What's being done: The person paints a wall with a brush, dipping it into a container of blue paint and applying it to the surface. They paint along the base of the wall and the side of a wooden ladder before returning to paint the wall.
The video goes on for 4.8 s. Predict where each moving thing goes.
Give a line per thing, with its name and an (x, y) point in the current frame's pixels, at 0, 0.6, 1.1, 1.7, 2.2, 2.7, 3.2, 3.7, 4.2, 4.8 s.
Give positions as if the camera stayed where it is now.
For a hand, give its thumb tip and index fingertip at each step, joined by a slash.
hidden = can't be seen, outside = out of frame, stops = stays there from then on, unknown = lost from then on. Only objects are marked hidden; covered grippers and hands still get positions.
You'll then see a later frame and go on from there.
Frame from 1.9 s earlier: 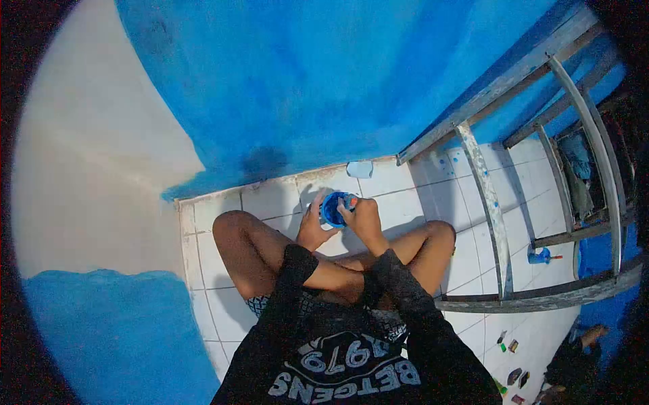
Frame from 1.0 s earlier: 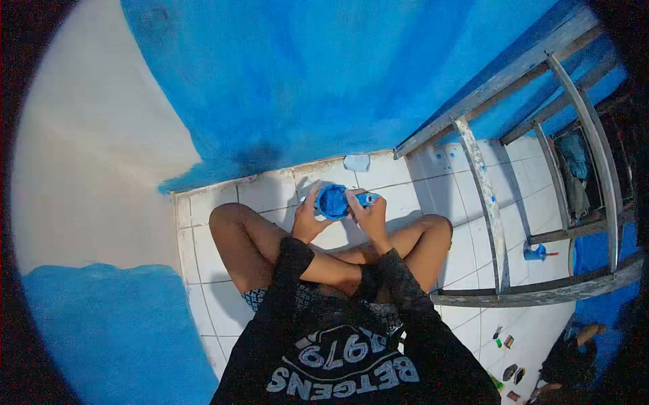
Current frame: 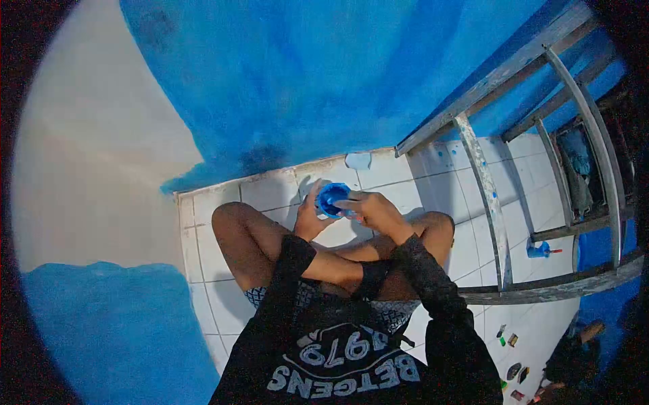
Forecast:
blue paintbrush: (348, 208) (364, 212) (379, 207) (376, 206) (372, 206) (374, 209) (377, 208) (382, 207) (526, 75) (490, 83)
left hand: (339, 218)/(318, 179) (339, 219)/(314, 176) (293, 211)/(272, 191) (291, 205)/(284, 192) (284, 202)/(286, 197) (289, 204)/(285, 196) stops
right hand: (348, 215)/(340, 202) (362, 221)/(356, 207) (395, 200)/(386, 204) (386, 199)/(382, 204) (379, 199)/(374, 207) (379, 202)/(377, 209) (387, 201)/(382, 207) (394, 201)/(387, 205) (544, 95)/(531, 80) (501, 81)/(496, 85)

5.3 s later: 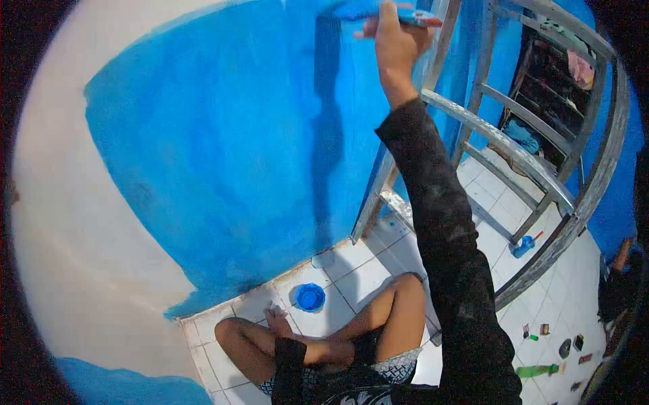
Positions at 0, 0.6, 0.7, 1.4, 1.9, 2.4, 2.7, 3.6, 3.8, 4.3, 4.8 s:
blue paintbrush: (383, 15) (380, 172) (380, 141) (387, 87) (382, 156) outside (382, 102) (397, 3) outside (402, 5) (382, 154)
right hand: (381, 4)/(378, 14) (386, 163)/(388, 170) (385, 133)/(390, 139) (397, 81)/(388, 85) (389, 146)/(383, 151) outside/(390, 1) (397, 91)/(387, 95) outside outside outside/(399, 2) (395, 143)/(392, 153)

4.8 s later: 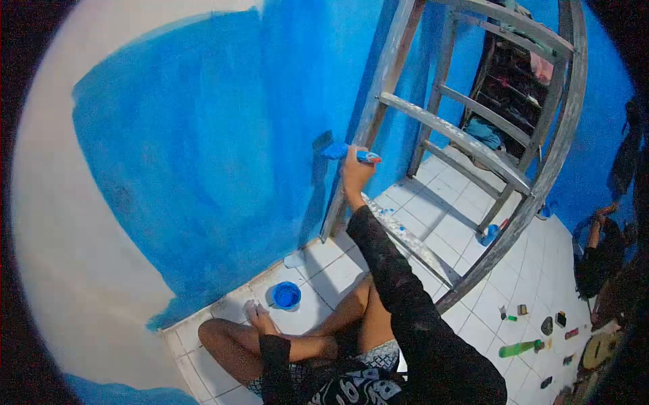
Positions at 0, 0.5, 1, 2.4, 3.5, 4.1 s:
blue paintbrush: (346, 153) (352, 36) (339, 183) (340, 208) (332, 228) (323, 241)
right hand: (357, 142)/(355, 151) (354, 30)/(356, 29) (341, 186)/(342, 177) (340, 212)/(342, 206) (336, 223)/(334, 227) (324, 237)/(322, 239)

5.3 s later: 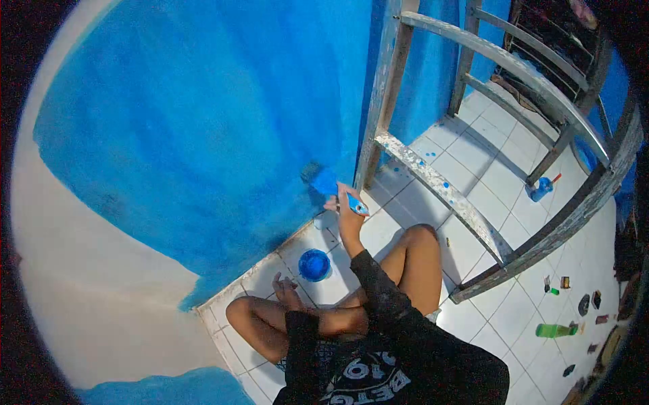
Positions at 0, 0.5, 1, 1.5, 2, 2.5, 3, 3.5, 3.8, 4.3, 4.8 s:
blue paintbrush: (336, 189) (347, 177) (355, 197) (363, 171) (357, 172) (359, 194) (336, 163) (337, 211) (313, 192) (325, 209) (344, 222)
right hand: (342, 190)/(338, 185) (351, 172)/(346, 171) (362, 192)/(359, 193) (371, 166)/(364, 169) (363, 165)/(359, 170) (363, 188)/(361, 189) (338, 155)/(335, 157) (341, 205)/(339, 206) (316, 185)/(311, 182) (326, 202)/(325, 203) (362, 215)/(349, 212)

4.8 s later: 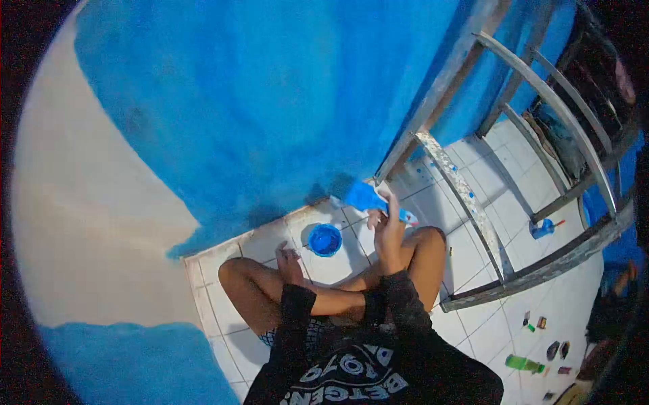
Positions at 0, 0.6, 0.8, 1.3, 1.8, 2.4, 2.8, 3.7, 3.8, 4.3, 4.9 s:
blue paintbrush: (376, 202) (359, 237) (360, 237) (361, 236) (366, 228) (354, 223) (342, 228) (336, 228) (341, 226) (340, 231) (332, 243)
left hand: (287, 249)/(284, 243) (294, 250)/(287, 242) (303, 254)/(287, 239) (329, 265)/(290, 238) (334, 267)/(292, 238) (336, 262)/(300, 230) (336, 257)/(301, 226) (334, 257)/(301, 227) (334, 256)/(303, 228) (334, 256)/(317, 233) (334, 256)/(312, 231)
right hand: (395, 200)/(382, 194) (381, 231)/(364, 232) (379, 235)/(364, 232) (380, 237)/(368, 236) (383, 226)/(372, 227) (356, 220)/(357, 220) (341, 229)/(344, 223) (332, 226)/(338, 227) (339, 223)/(343, 225) (334, 230)/(334, 230) (336, 248)/(326, 238)

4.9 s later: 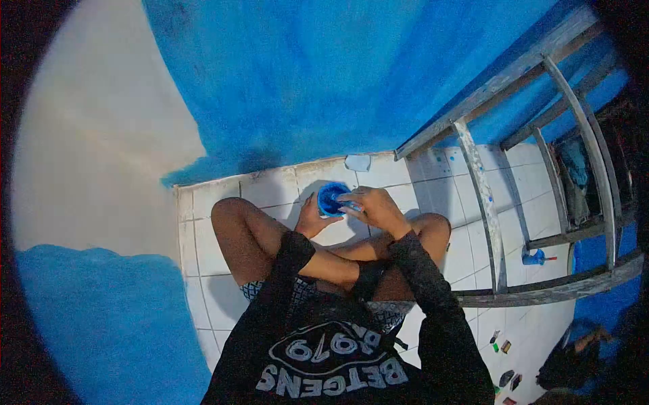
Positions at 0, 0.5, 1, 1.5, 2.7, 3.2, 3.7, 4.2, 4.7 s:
blue paintbrush: (347, 204) (344, 210) (358, 202) (358, 213) (351, 205) (350, 200) (348, 193) (353, 195) (360, 202)
right hand: (349, 210)/(342, 198) (354, 216)/(337, 205) (357, 208)/(355, 199) (358, 218)/(356, 205) (351, 209)/(351, 200) (347, 202)/(349, 197) (346, 194)/(350, 189) (349, 194)/(353, 191) (359, 199)/(361, 199)

